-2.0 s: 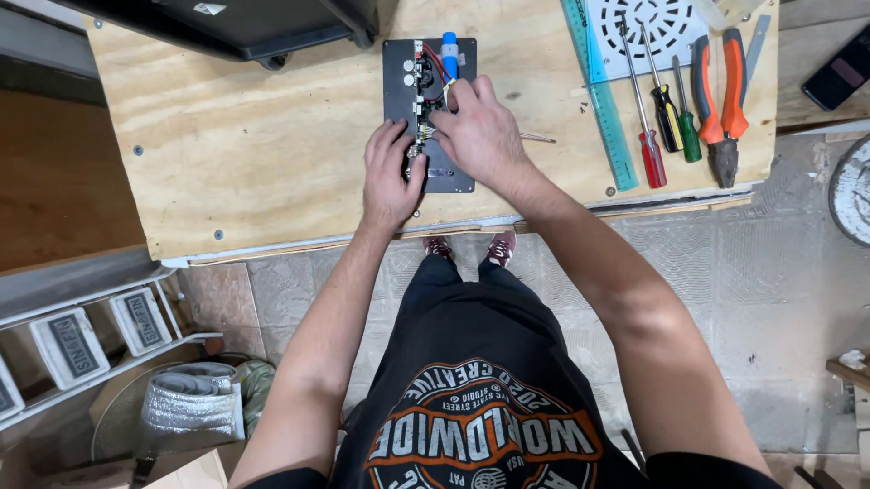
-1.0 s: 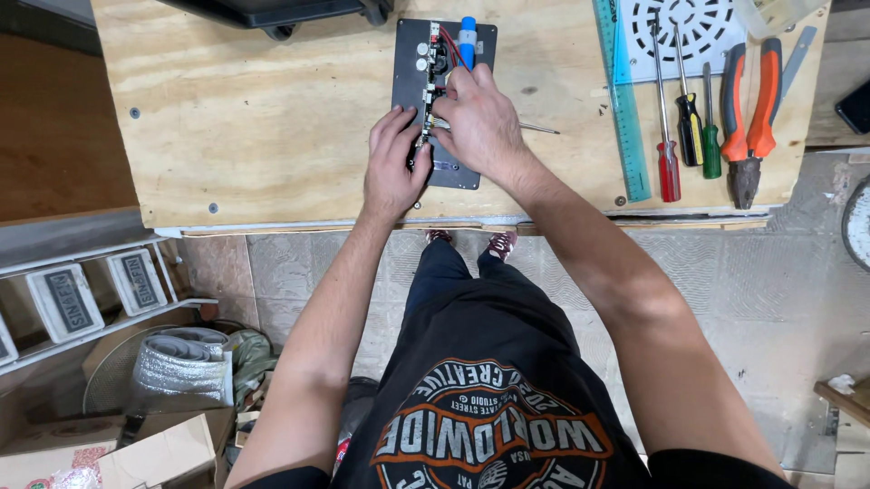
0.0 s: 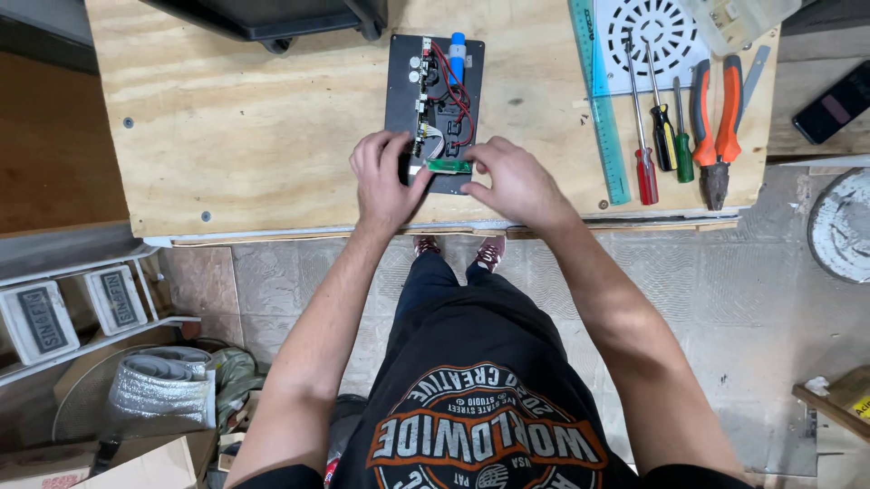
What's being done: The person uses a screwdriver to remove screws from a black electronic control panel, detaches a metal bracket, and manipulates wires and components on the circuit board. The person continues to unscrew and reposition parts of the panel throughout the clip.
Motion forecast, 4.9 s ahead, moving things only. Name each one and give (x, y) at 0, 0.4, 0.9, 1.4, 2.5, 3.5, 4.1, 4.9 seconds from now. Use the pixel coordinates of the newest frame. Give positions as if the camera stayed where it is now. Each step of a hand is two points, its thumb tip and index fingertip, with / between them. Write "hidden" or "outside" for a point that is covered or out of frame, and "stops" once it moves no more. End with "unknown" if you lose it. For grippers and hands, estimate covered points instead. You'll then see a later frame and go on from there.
black electronic control panel: (432, 113) (430, 111) (428, 115) (428, 115) (428, 118) (412, 115) (419, 114) (426, 114)
red and blue handled screwdriver: (490, 138) (480, 139) (496, 134) (509, 142) (495, 156) (482, 177) (471, 181) hidden
small green circuit board with ribbon cable: (447, 166) (445, 122) (438, 105) (439, 96) (442, 109) (431, 106) (431, 106) (438, 106)
left hand: (429, 163)/(409, 134) (451, 129)/(444, 99) (450, 112)/(431, 96) (459, 102)/(440, 85) (434, 85)/(414, 90) (394, 131)/(393, 122) (397, 176)/(393, 165) (413, 168)/(402, 162)
right hand: (467, 185)/(464, 157) (454, 140)/(455, 128) (471, 129)/(471, 120) (486, 132)/(484, 123) (474, 144)/(475, 143) (497, 147)/(497, 127) (451, 176)/(457, 170) (438, 173)/(451, 171)

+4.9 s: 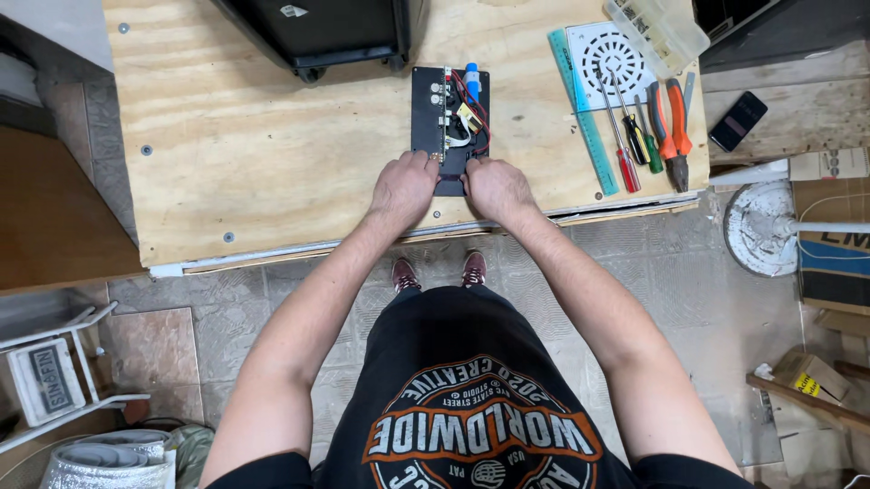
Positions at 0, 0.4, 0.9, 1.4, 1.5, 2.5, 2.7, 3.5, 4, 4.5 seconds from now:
black electronic control panel: (450, 129) (450, 129) (451, 131) (452, 133) (454, 133) (463, 126) (463, 124) stops
red and blue handled screwdriver: hidden hidden hidden hidden hidden (563, 65) (589, 89) (520, 151) stops
small green circuit board with ribbon cable: (468, 118) (470, 121) (474, 125) (473, 97) (473, 97) hidden hidden hidden hidden hidden
left hand: (441, 175)/(430, 172) (432, 175)/(429, 176) (432, 179)/(433, 175) (450, 161)/(437, 163) (449, 160)/(435, 163) (450, 115)/(446, 111) (457, 114)/(446, 106) (466, 116)/(456, 110) (463, 119)/(459, 103) (485, 108)/(467, 85)
right hand: (465, 177)/(474, 177) (469, 177)/(473, 177) (464, 176)/(475, 178) (487, 156)/(493, 159) (487, 154)/(492, 157) (563, 24)/outside (596, 98)/(621, 97) (526, 158)/(522, 146) (518, 161)/(513, 144) (525, 157)/(521, 135)

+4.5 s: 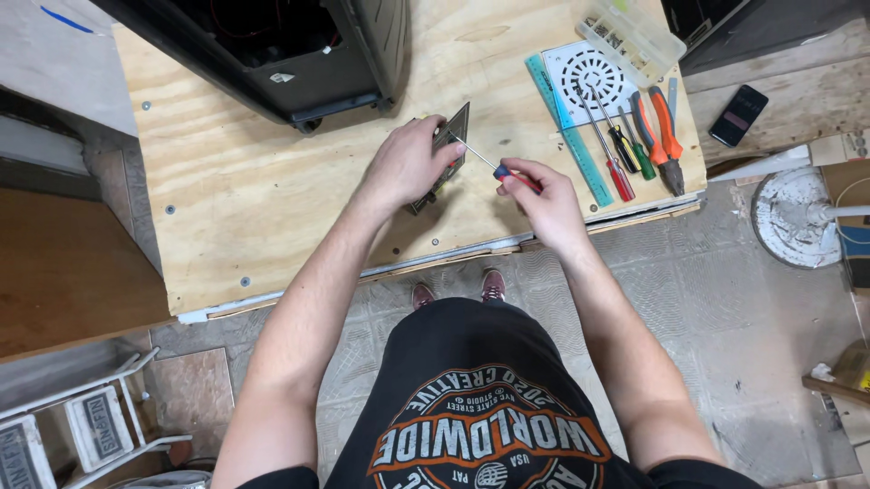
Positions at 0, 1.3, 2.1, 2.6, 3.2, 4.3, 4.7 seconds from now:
left hand: (461, 142)/(444, 122) (443, 125)/(441, 137) (441, 124)/(442, 134) stops
right hand: (506, 182)/(501, 162) (508, 191)/(508, 172) (507, 191)/(516, 171) (503, 195)/(509, 172) (566, 158)/(525, 177) (528, 176)/(530, 157) (553, 167)/(544, 147)

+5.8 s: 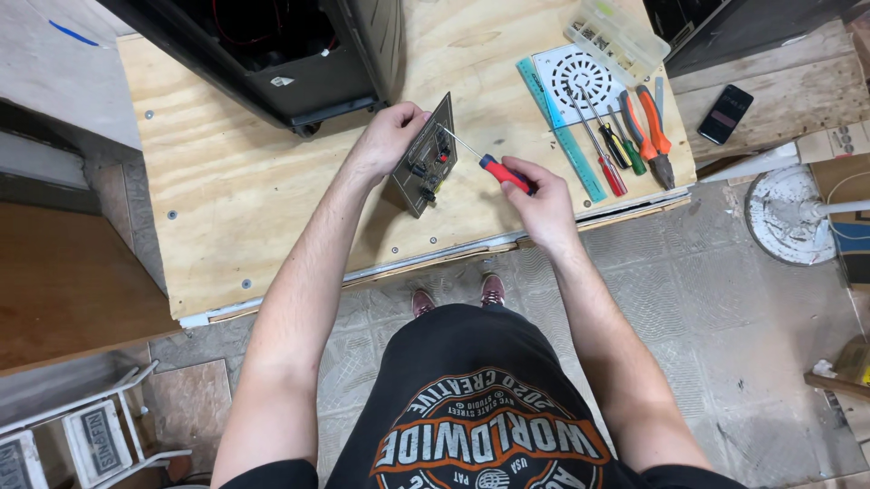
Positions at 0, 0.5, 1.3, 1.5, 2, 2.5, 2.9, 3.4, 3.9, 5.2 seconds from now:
black electronic control panel: (426, 156) (424, 157) (423, 156) (422, 155) (435, 147) (441, 145) (437, 146) (436, 156) (441, 154) (441, 151)
red and blue handled screwdriver: (489, 163) (476, 145) (451, 118) (469, 130) (523, 166) (556, 149) (599, 137) (463, 121) (533, 111) (538, 130)
left hand: (428, 118)/(429, 129) (427, 115)/(428, 128) (425, 114)/(428, 125) (422, 111)/(425, 123) (421, 105)/(416, 124) (427, 110)/(420, 129) (424, 112)/(418, 125) (444, 118)/(442, 120) (448, 125)/(451, 120) (444, 119)/(446, 116)
right hand: (502, 184)/(506, 158) (458, 153)/(463, 146) (443, 135)/(449, 131) (460, 145)/(462, 141) (517, 175)/(520, 170) (557, 157)/(563, 150) (587, 142)/(594, 159) (452, 132)/(455, 117) (530, 122)/(530, 112) (547, 139)/(559, 142)

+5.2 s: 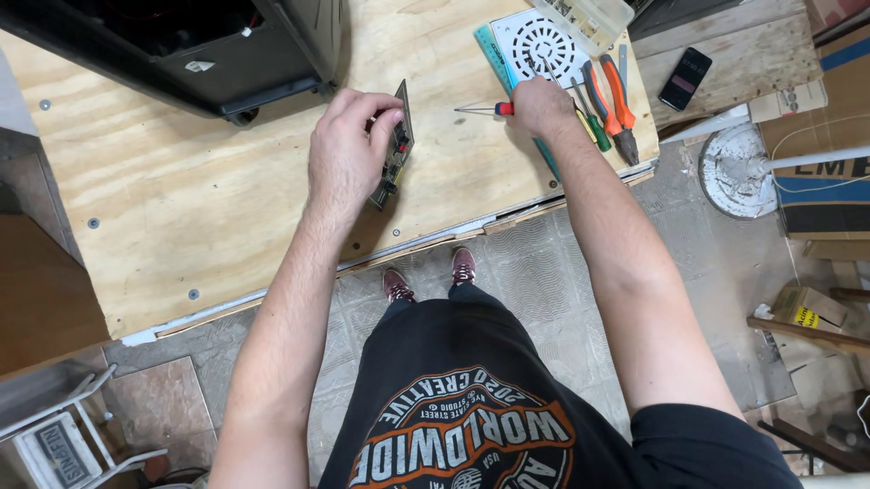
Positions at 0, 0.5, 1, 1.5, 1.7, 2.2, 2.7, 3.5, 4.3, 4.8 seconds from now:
black electronic control panel: (396, 147) (393, 145) (394, 147) (392, 148) (385, 152) (368, 150) (384, 150) stops
red and blue handled screwdriver: (500, 109) (502, 86) (490, 112) (512, 65) (485, 101) (434, 184) (450, 191) (454, 197) (458, 190) (445, 195)
left hand: (395, 111)/(398, 106) (393, 108)/(396, 104) (393, 110)/(397, 107) (388, 107)/(398, 103) (381, 111)/(394, 94) (345, 161)/(358, 144) (374, 168)/(379, 157) (379, 167)/(385, 156) (385, 169)/(384, 166) (374, 163)/(375, 162)
right hand: (510, 118)/(523, 121) (510, 97)/(513, 103) (495, 119)/(498, 116) (501, 75)/(522, 90) (477, 114)/(481, 113) (438, 196)/(434, 178) (454, 199)/(449, 186) (463, 201)/(456, 194) (496, 184)/(476, 179) (451, 212)/(459, 189)

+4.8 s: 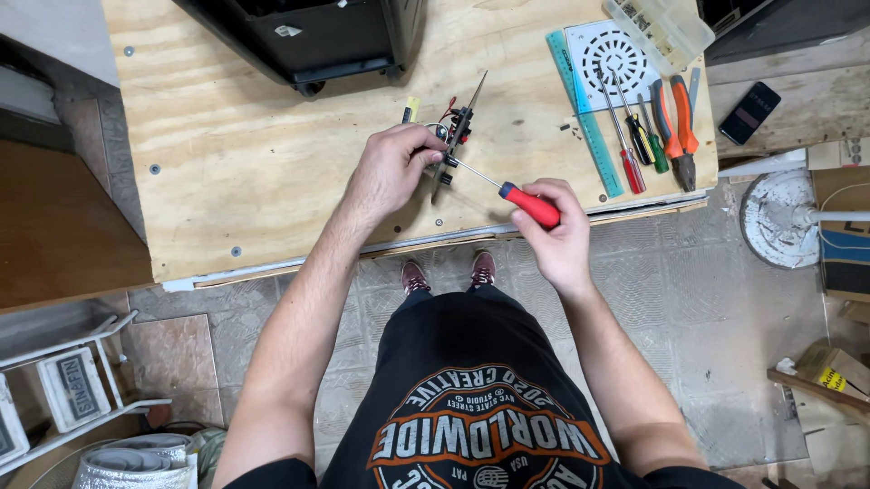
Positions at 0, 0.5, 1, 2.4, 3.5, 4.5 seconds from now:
red and blue handled screwdriver: (510, 192) (511, 187) (513, 180) (505, 180) (497, 175) (463, 143)
left hand: (444, 150)/(445, 149) (445, 151)/(446, 150) (441, 148)/(443, 146) (433, 145)/(437, 143) (422, 143)/(427, 142) (444, 150)/(447, 147)
right hand: (512, 209)/(524, 188) (535, 200)/(531, 187) (552, 194)/(550, 173) (526, 199)/(542, 169) (513, 196)/(514, 173) (455, 155)/(460, 155)

